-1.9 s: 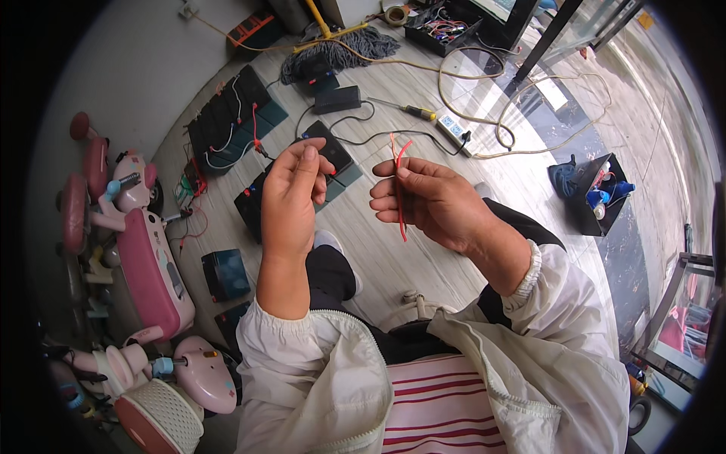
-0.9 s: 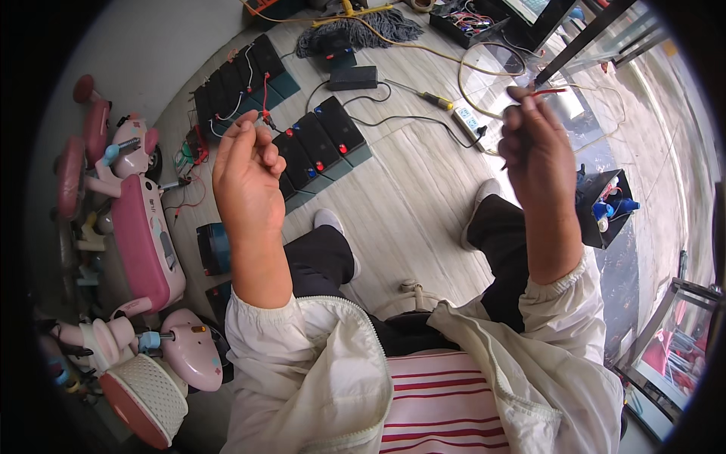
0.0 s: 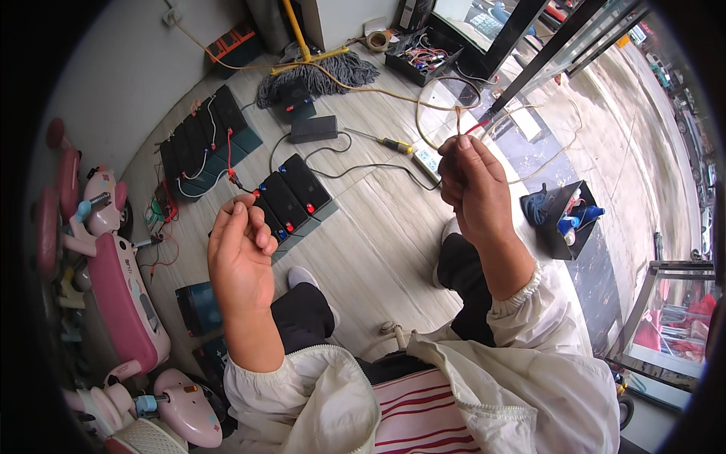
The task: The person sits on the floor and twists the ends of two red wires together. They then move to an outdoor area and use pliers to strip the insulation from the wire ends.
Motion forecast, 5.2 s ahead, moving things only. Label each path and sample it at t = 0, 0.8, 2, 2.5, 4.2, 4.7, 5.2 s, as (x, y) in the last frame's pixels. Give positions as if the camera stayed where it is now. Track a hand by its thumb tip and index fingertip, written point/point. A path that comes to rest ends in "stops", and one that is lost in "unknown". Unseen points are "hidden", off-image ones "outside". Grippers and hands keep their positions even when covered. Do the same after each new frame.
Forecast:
short red wires with stripped ends: (463, 136) (500, 101) (421, 84) (411, 99) (421, 99) (410, 107) hidden
black box of wires and tools: (423, 54) (423, 54) (423, 55) (420, 63) (417, 73) stops
left hand: (235, 207)/(248, 199) (182, 208)/(191, 203) (239, 197)/(247, 203) (236, 199)/(242, 209) (246, 198)/(250, 208) (245, 201)/(248, 212) (246, 207)/(250, 212)
right hand: (465, 138)/(442, 152) (487, 99)/(481, 106) (424, 87)/(422, 86) (415, 102)/(414, 102) (419, 98)/(420, 95) (414, 107)/(413, 109) (416, 93)/(415, 87)

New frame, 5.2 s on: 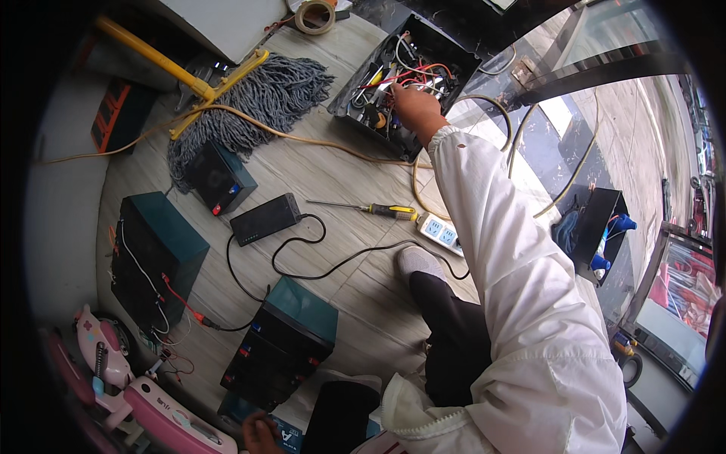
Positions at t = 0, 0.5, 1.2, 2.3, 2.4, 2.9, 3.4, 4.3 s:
short red wires with stripped ends: hidden hidden (438, 107) (415, 122) (408, 122) (369, 168) (337, 240) (344, 239)
long red wire with terminal caps: (413, 72) (409, 76) (425, 66) (438, 74) (427, 79) (395, 98) (345, 165) (295, 248)
left hand: (258, 418)/(263, 414) (260, 420)/(264, 415) (260, 419)/(267, 417) (264, 417)/(267, 411) (265, 418)/(268, 411) (267, 421)/(270, 413) (272, 423)/(275, 414) (273, 416)/(271, 406)
right hand: (401, 101)/(397, 88) (407, 100)/(408, 92) (435, 62)/(430, 68) (411, 95)/(408, 89) (402, 99)/(398, 93) (368, 151)/(350, 140) (337, 221)/(325, 217) (309, 256)/(313, 252)

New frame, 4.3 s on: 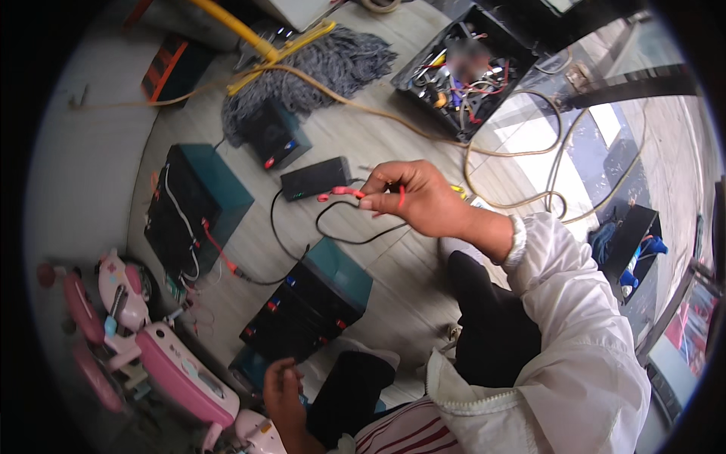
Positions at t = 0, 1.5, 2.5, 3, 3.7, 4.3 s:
short red wires with stripped ends: (400, 196) (353, 327) (362, 308) (369, 269) (334, 199) (318, 307)
long red wire with terminal caps: (354, 194) (303, 340) (283, 352) (296, 312) (366, 292) (342, 381)
left hand: (289, 370)/(290, 360) (251, 339)/(261, 332) (231, 345)/(236, 336) (257, 339)/(260, 329) (397, 364)/(399, 362) (337, 401)/(372, 394)
right hand: (364, 207)/(367, 205) (347, 353)/(356, 351) (334, 312)/(330, 328) (338, 267)/(333, 273) (313, 211)/(321, 220) (248, 300)/(260, 308)

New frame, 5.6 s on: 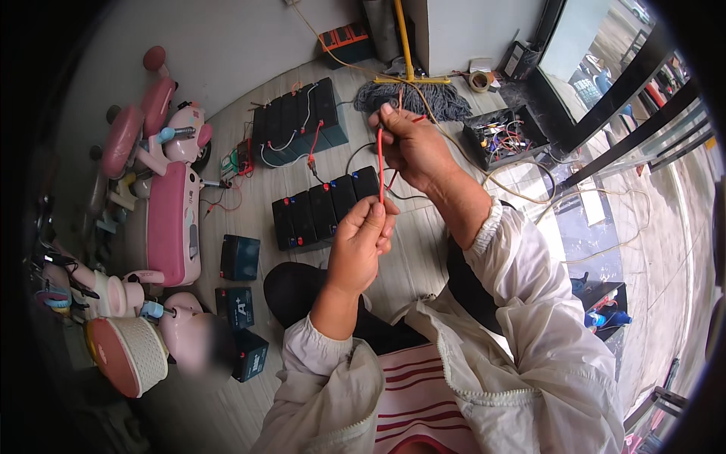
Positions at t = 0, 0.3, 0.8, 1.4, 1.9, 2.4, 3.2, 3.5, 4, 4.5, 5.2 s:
short red wires with stripped ends: (404, 131) (372, 181) (393, 160) (398, 160) (438, 177) (478, 261) (573, 251) (554, 290) hidden hidden hidden
long red wire with terminal caps: (381, 187) (386, 238) (372, 216) (359, 217) (365, 209) (465, 203) (550, 204) (559, 241) hidden hidden hidden
left hand: (378, 203)/(394, 212) (392, 222)/(401, 234) (365, 199)/(390, 210) (349, 186)/(365, 198) (343, 161)/(361, 169) (445, 148)/(461, 159) (526, 164)/(532, 173) (565, 206)/(564, 218) unknown
right hand: (386, 106)/(375, 125) (340, 164)/(351, 161) (365, 139)/(356, 166) (371, 147)/(356, 154) (431, 171)/(419, 177) (468, 260)/(466, 264) (571, 237)/(566, 252) (559, 273)/(543, 290) unknown

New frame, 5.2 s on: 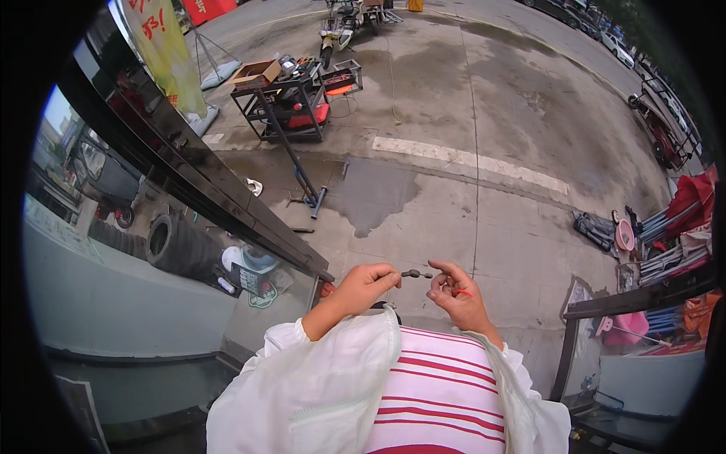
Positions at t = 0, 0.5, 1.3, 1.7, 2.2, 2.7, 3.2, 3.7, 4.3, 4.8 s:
short red wires with stripped ends: (458, 293) (482, 141) (369, 36) (329, 34) (264, 63) (261, 58) (302, 60) hidden hidden hidden
long red wire with terminal caps: (395, 276) (411, 123) (329, 92) (300, 69) (283, 76) (266, 73) (261, 68) stops
orange-handled scissors: hidden hidden (300, 62) (300, 62) (300, 62) (300, 62) (301, 66) (290, 55) (272, 60) (272, 63)
left hand: (395, 275)/(396, 283) (411, 121)/(415, 126) (313, 89)/(317, 89) (287, 68)/(291, 67) (275, 78)/(278, 78) (257, 75)/(260, 75) (259, 67)/(261, 67) (258, 67)/(258, 69) (264, 63)/(265, 65) (263, 65)/(265, 67)
right hand: (432, 290)/(432, 270) (474, 137)/(471, 137) (370, 35)/(366, 37) (328, 33)/(325, 37) (266, 62)/(264, 64) (263, 58)/(263, 59) (307, 59)/(302, 60) (291, 52)/(293, 54) (268, 55)/(276, 61) (267, 60)/(276, 65)

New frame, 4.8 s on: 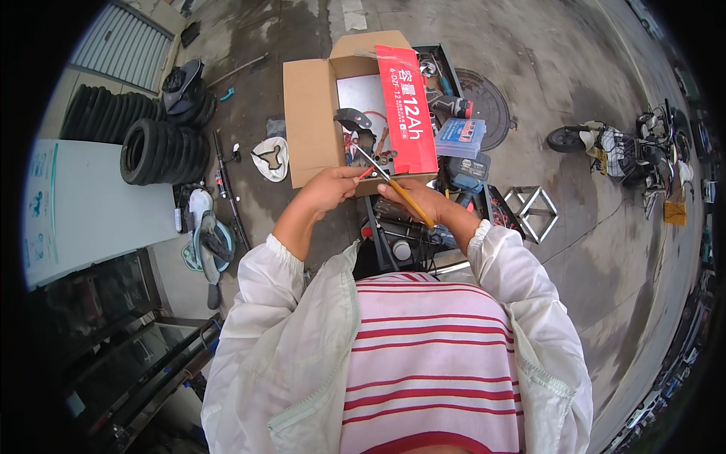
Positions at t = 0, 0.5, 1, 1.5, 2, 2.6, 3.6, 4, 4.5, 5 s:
short red wires with stripped ends: hidden hidden hidden hidden (378, 242) (372, 225) hidden hidden hidden hidden
long red wire with terminal caps: (358, 179) (362, 176) (340, 187) (340, 183) (298, 162) (303, 182) (350, 182) (354, 181) (357, 185) (356, 196)
orange-handled scissors: (392, 185) (392, 185) (404, 183) (398, 199) (375, 222) (366, 187) (380, 197) (382, 198) (384, 200) (386, 207)
left hand: (358, 181)/(371, 175) (362, 180)/(369, 174) (342, 177)/(352, 170) (337, 176)/(346, 169) (255, 158)/(253, 153) (268, 179)/(267, 175) (348, 187)/(348, 188) (354, 189)/(352, 190) (352, 191)/(354, 186) (351, 202)/(357, 197)
right hand: (378, 187)/(391, 203) (378, 191)/(395, 202) (395, 186)/(397, 207) (391, 201)/(394, 225) (374, 217)/(374, 248) (365, 185)/(360, 218) (370, 220)/(392, 192) (369, 222)/(394, 194) (373, 229)/(397, 191) (376, 237)/(403, 197)

